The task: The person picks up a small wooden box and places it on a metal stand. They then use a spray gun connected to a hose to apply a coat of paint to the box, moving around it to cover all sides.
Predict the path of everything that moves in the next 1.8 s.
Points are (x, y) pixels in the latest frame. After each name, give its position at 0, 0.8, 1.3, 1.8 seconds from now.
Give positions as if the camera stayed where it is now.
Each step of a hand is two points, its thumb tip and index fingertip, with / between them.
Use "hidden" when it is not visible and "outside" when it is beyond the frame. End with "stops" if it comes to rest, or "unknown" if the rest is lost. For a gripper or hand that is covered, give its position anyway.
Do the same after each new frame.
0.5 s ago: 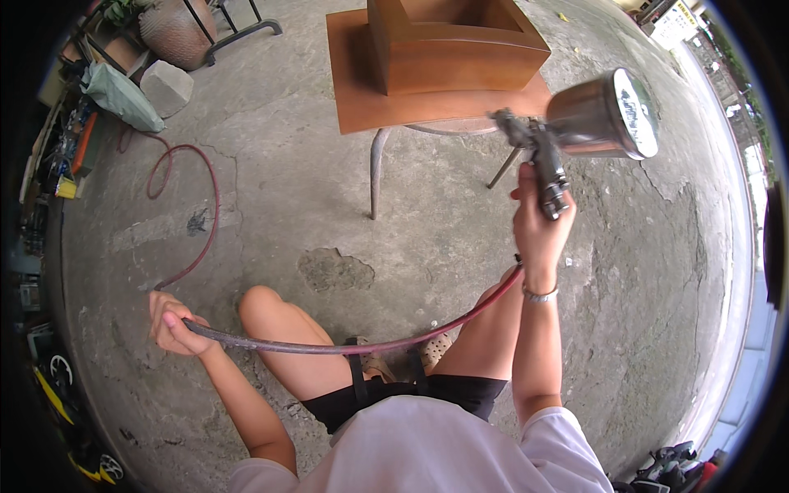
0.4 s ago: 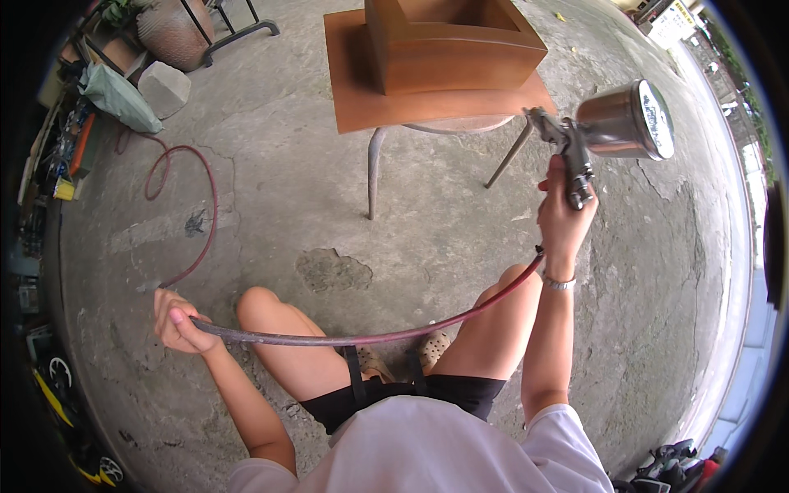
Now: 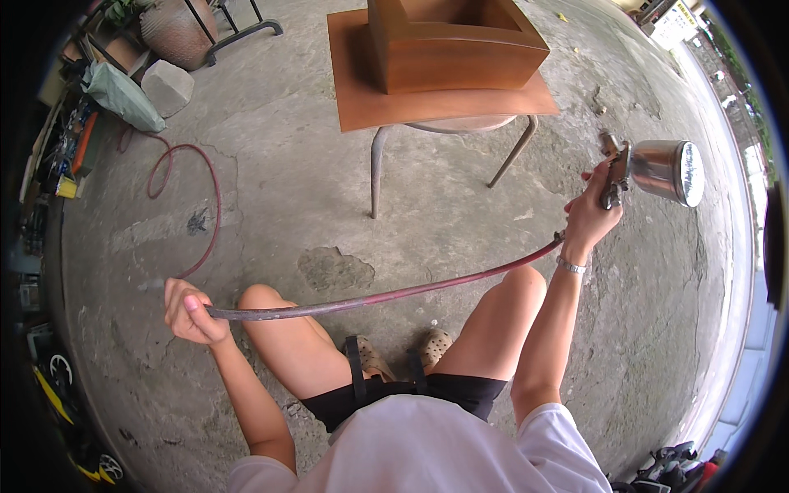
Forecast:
metal spray gun with paint cup: (644, 171) (461, 144) (586, 136) (616, 151)
red air hose: (370, 298) (314, 377) (361, 325) (367, 324)
left hand: (191, 292)/(204, 306) (157, 312)/(179, 318) (189, 292)/(203, 306) (195, 294)/(208, 308)
right hand: (597, 164)/(588, 170) (408, 216)/(419, 218) (543, 159)/(541, 168) (576, 161)/(565, 171)

